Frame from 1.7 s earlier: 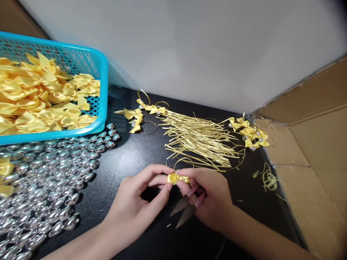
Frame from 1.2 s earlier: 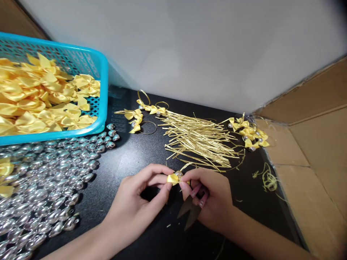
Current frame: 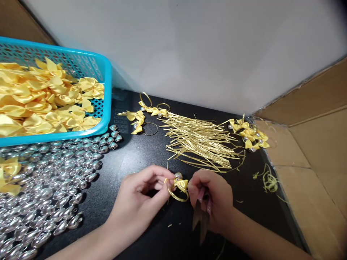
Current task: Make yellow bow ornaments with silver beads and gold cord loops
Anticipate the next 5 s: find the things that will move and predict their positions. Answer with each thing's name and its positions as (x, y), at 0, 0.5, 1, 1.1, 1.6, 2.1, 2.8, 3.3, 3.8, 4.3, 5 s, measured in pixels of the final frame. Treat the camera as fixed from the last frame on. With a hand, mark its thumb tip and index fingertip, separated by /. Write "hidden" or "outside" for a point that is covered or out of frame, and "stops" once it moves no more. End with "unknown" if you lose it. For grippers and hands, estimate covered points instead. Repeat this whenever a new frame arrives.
yellow ribbon bow with gold tie: (179, 185) (176, 181) (172, 183) (174, 181) (178, 175) (173, 175) (173, 190) (174, 186) (173, 184) (174, 188) (175, 183)
pink thread snips: (202, 209) (194, 212) (190, 206) (191, 205) (207, 227) (189, 184) (193, 204) (188, 207) (186, 201) (188, 207) (191, 206)
left hand: (173, 184)/(174, 185) (174, 180)/(174, 179) (172, 178)/(170, 169) (172, 178)/(170, 170) (171, 182)/(171, 178) (164, 173)/(166, 157) (163, 185)/(169, 190) (169, 186)/(171, 180) (164, 182)/(165, 186) (168, 189)/(169, 191) (170, 188)/(169, 187)
right hand: (192, 188)/(191, 194) (185, 186)/(180, 183) (181, 182)/(174, 183) (182, 180)/(179, 186) (186, 200)/(193, 199) (182, 179)/(177, 174) (177, 196)/(178, 190) (178, 190)/(178, 191) (176, 190)/(176, 182) (176, 189)/(171, 187) (176, 189)/(174, 183)

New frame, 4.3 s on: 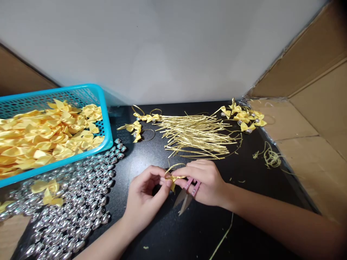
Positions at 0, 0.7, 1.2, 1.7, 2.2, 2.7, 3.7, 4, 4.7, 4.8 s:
yellow ribbon bow with gold tie: (175, 180) (175, 175) (174, 174) (175, 177) (174, 176) (169, 174) (170, 172) stops
pink thread snips: (188, 193) (190, 192) (190, 195) (189, 190) (189, 180) (182, 171) (181, 169) (185, 168) (194, 142) (196, 143)
left hand: (171, 182)/(170, 183) (172, 180)/(169, 180) (171, 178)/(167, 177) (170, 174)/(168, 172) (169, 173)/(166, 173) (165, 173)/(161, 177) (164, 174)/(161, 178) (164, 173)/(162, 177) (166, 172)/(162, 172) (168, 173)/(163, 172)
right hand: (175, 180)/(172, 180) (175, 180)/(173, 176) (178, 179)/(179, 184) (176, 179)/(172, 171) (180, 192)/(180, 175) (180, 173)/(184, 172) (180, 169)/(186, 175) (183, 167)/(188, 175) (191, 144)/(194, 142) (192, 144)/(194, 142)

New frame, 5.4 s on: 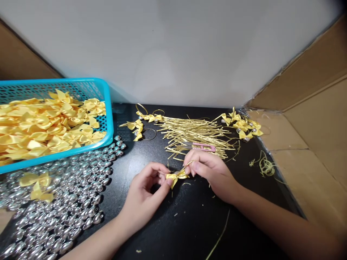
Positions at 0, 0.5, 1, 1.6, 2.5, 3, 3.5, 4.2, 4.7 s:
left hand: (171, 179)/(169, 177) (170, 177)/(169, 177) (170, 177)/(168, 178) (170, 177)/(169, 179) (172, 177)/(172, 174) (170, 176)/(170, 173) (173, 180)/(177, 172) (164, 172)/(166, 176) (170, 176)/(167, 174)
right hand: (190, 163)/(194, 178) (182, 173)/(194, 177) (192, 171)/(202, 179) (196, 165)/(207, 174) (181, 179)/(169, 176) (185, 173)/(178, 154) (179, 173)/(180, 158) (184, 165)/(187, 155) (185, 166)/(186, 158)

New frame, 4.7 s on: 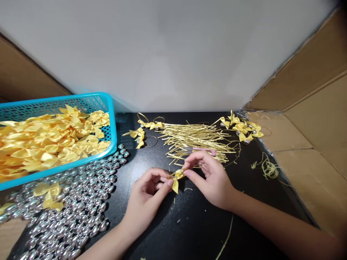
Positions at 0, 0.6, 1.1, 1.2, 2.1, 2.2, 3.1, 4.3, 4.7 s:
yellow ribbon bow with gold tie: (177, 178) (176, 181) (175, 177) (175, 177) (181, 178) (186, 185) (178, 185) stops
long gold cord piece: (228, 237) (228, 237) (228, 237) (228, 237) (228, 237) (228, 237) (231, 255) (168, 230) (168, 232)
left hand: (171, 182)/(169, 180) (175, 187)/(170, 177) (175, 183)/(172, 185) (175, 184)/(172, 186) (177, 185)/(184, 179) (179, 191)/(186, 188) (186, 230)/(192, 210) (182, 216)/(187, 200) (178, 214)/(183, 197)
right hand: (186, 171)/(186, 164) (177, 180)/(179, 172) (173, 189)/(179, 188) (174, 185)/(176, 187) (202, 187)/(201, 188) (203, 223)/(203, 222) outside (187, 221)/(184, 205) (185, 211)/(183, 195)

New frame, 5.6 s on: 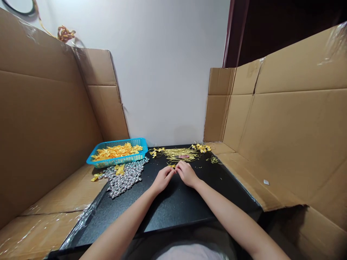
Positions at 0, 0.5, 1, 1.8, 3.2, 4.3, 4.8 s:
left hand: (176, 171)/(177, 169) (177, 173)/(178, 170) (173, 167)/(173, 165) (170, 167)/(171, 164) unknown

